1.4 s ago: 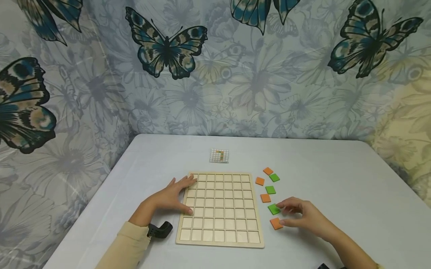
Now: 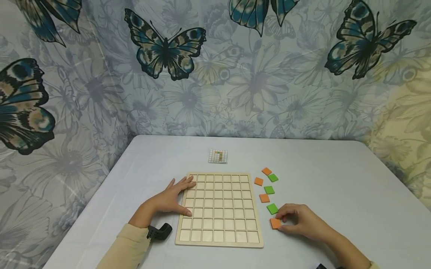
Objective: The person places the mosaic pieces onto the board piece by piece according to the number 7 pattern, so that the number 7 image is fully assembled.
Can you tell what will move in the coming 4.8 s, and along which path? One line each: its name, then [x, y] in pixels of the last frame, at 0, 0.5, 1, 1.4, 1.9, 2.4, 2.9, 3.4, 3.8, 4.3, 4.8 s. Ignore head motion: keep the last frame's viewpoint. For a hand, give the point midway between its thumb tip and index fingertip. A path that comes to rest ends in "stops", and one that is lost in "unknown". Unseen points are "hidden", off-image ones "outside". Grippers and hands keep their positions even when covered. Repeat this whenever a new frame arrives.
orange square tile: [275, 223] [265, 212] [251, 203] [242, 197] [231, 192] [220, 185] [213, 182] [207, 179] [208, 180] [209, 184] [209, 184]
right hand: [283, 226] [273, 215] [260, 206] [250, 199] [238, 193] [227, 187] [219, 184] [213, 181] [214, 183] stops

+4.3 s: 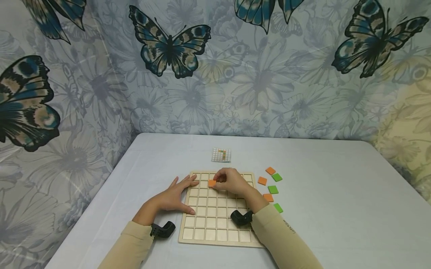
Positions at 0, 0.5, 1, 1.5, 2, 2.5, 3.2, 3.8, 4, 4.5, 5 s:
right hand: [219, 184] [219, 185] [220, 183] [226, 183] [236, 187] [248, 194] [266, 205] [278, 210] [280, 210] [282, 211] [283, 213]

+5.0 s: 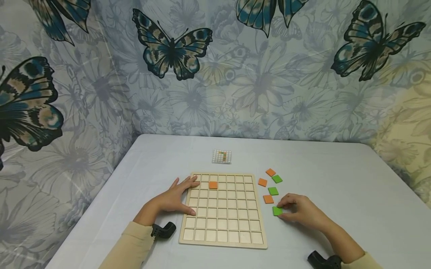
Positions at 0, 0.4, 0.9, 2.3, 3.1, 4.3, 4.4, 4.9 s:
green square tile: [277, 211] [276, 209] [268, 202] [230, 181] [222, 182] [222, 185] stops
right hand: [284, 214] [283, 210] [274, 204] [236, 182] [228, 184] stops

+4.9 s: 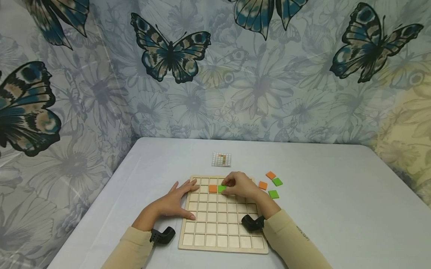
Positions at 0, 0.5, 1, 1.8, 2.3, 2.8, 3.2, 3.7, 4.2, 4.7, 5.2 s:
orange square tile: [269, 203] [269, 203] [269, 203] [269, 203] [269, 203] [269, 203] [269, 202] [269, 203] [269, 203] [266, 199] [255, 192]
right hand: [227, 190] [231, 188] [245, 188] [265, 193] [271, 198] [275, 202] [275, 204] [276, 204] [276, 206] [274, 201] [263, 194]

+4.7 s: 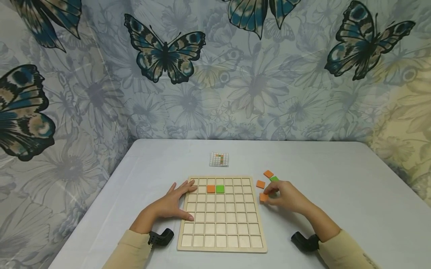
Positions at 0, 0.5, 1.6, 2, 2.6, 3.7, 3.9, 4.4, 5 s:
orange square tile: [263, 198] [253, 191] [235, 185] [232, 184] [228, 183] [229, 188] stops
right hand: [271, 199] [260, 193] [241, 187] [239, 186] [234, 185] [235, 189] [235, 189] [236, 188] [249, 186]

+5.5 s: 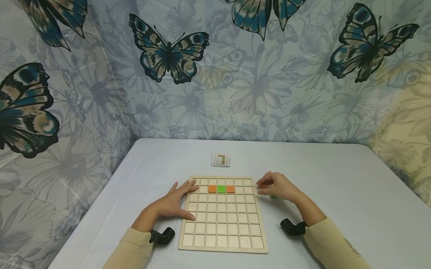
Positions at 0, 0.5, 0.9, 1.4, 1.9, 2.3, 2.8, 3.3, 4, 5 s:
green square tile: [272, 197] [272, 197] [272, 197] [273, 193] [273, 193] [272, 194] [268, 193] [260, 191] [248, 193] [238, 193]
right hand: [263, 189] [271, 193] [276, 194] [280, 195] [280, 196] [280, 195] [275, 195] [267, 193] [254, 194] [244, 195]

